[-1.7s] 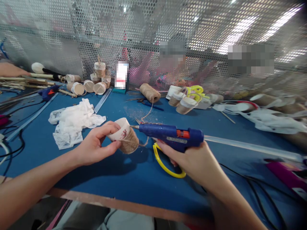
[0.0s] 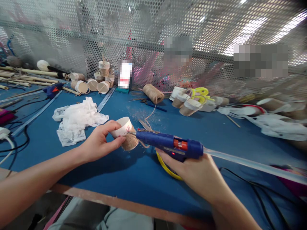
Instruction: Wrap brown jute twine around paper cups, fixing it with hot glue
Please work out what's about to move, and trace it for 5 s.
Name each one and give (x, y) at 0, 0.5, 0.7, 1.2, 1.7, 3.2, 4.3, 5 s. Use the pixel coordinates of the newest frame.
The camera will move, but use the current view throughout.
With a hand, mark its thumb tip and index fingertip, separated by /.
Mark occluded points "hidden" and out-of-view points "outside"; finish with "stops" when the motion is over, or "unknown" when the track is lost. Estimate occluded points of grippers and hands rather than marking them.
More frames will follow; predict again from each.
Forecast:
twine-wrapped paper cup: (127, 135) (129, 135) (129, 136) (130, 136) (128, 134) (123, 133) (127, 150) (124, 164)
blue hot glue gun: (172, 145) (176, 140) (178, 138) (178, 138) (181, 129) (191, 133) stops
brown jute twine strand: (146, 146) (146, 146) (146, 146) (146, 146) (146, 146) (135, 134) (140, 139) (140, 149)
left hand: (124, 138)/(124, 139) (124, 139)/(124, 141) (124, 140)/(123, 142) (124, 140)/(122, 143) (122, 138)/(124, 139) (120, 135)/(120, 135) (125, 148)/(124, 148) (119, 156)/(113, 155)

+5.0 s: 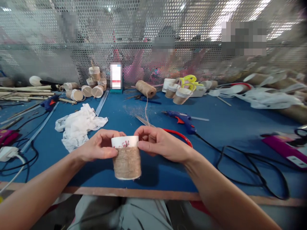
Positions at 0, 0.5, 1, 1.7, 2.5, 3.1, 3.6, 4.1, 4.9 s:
twine-wrapped paper cup: (127, 157) (127, 150) (126, 150) (128, 153) (127, 139) (126, 133) (132, 141) (129, 136) (128, 136)
brown jute twine strand: (139, 142) (136, 141) (133, 143) (136, 142) (148, 134) (138, 131) (148, 140) (145, 139) (145, 139)
left hand: (121, 150)/(117, 151) (123, 151)/(126, 145) (130, 148)/(126, 151) (128, 149)/(128, 149) (125, 133)/(121, 138) (124, 131)/(121, 135) (130, 141)/(129, 143) (127, 138)/(125, 141) (126, 137)/(125, 138)
right hand: (135, 143)/(135, 142) (133, 143)/(136, 144) (131, 144)/(133, 145) (134, 143)/(132, 142) (147, 118)/(143, 119) (139, 131)/(137, 131) (152, 128)/(152, 133) (162, 142)/(165, 145) unknown

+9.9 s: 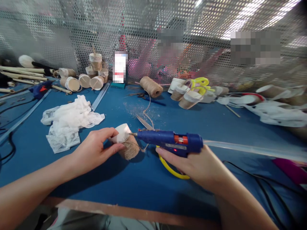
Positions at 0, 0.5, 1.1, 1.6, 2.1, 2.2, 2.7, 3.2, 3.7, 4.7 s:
blue hot glue gun: (173, 142) (175, 143) (177, 143) (176, 142) (176, 145) (176, 141) (176, 145) (175, 140) (188, 113) (184, 128)
brown jute twine strand: (144, 149) (144, 149) (144, 149) (144, 149) (144, 149) (144, 149) (144, 149) (144, 149) (144, 149) (131, 143)
right hand: (156, 149)/(154, 151) (157, 150)/(153, 149) (158, 150)/(157, 153) (159, 148)/(157, 150) (159, 149)/(156, 149) (159, 148)/(157, 150) (158, 150)/(156, 151) (158, 146)/(169, 156) (176, 118)/(181, 123) (130, 146)/(134, 148)

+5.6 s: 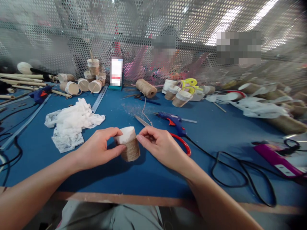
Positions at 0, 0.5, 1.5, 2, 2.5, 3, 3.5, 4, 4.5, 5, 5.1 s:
twine-wrapped paper cup: (129, 144) (130, 147) (129, 158) (129, 158) (128, 157) (127, 158) (128, 154) (123, 134) (122, 126) (122, 129) (123, 130)
blue hot glue gun: (175, 121) (175, 121) (175, 121) (175, 121) (175, 121) (175, 121) (175, 121) (175, 121) (175, 121) (182, 105) (183, 105)
brown jute twine strand: (138, 136) (139, 138) (137, 149) (136, 150) (137, 150) (135, 151) (135, 150) (134, 143) (145, 139) stops
left hand: (124, 144)/(122, 144) (124, 147)/(123, 147) (125, 157)/(124, 153) (126, 156)/(125, 155) (127, 157)/(125, 155) (129, 155)/(126, 155) (127, 153)/(126, 155) (121, 137)/(118, 140) (118, 136)/(116, 139) stops
right hand: (138, 136)/(140, 143) (138, 137)/(139, 135) (134, 150)/(138, 151) (134, 151)/(136, 151) (135, 150)/(134, 148) (134, 150)/(133, 150) (133, 150)/(132, 150) (135, 146)/(133, 143) (168, 119)/(168, 120) (176, 117)/(178, 114) (172, 118)/(174, 117)

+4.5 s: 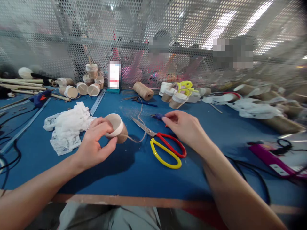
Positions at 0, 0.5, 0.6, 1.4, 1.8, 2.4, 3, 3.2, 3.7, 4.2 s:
twine-wrapped paper cup: (117, 128) (117, 131) (118, 132) (119, 134) stops
blue hot glue gun: (166, 119) (175, 107) (174, 107) (160, 141) (160, 142) (158, 145) (161, 140) (160, 141) (159, 145) hidden
right hand: (163, 121)/(163, 122) (171, 119)/(173, 116) (166, 120)/(169, 119) (146, 145)/(150, 147) (148, 145)/(148, 146) (147, 147)/(146, 148) (148, 144)/(151, 148) (148, 145)/(150, 146) (147, 148)/(149, 151) unknown

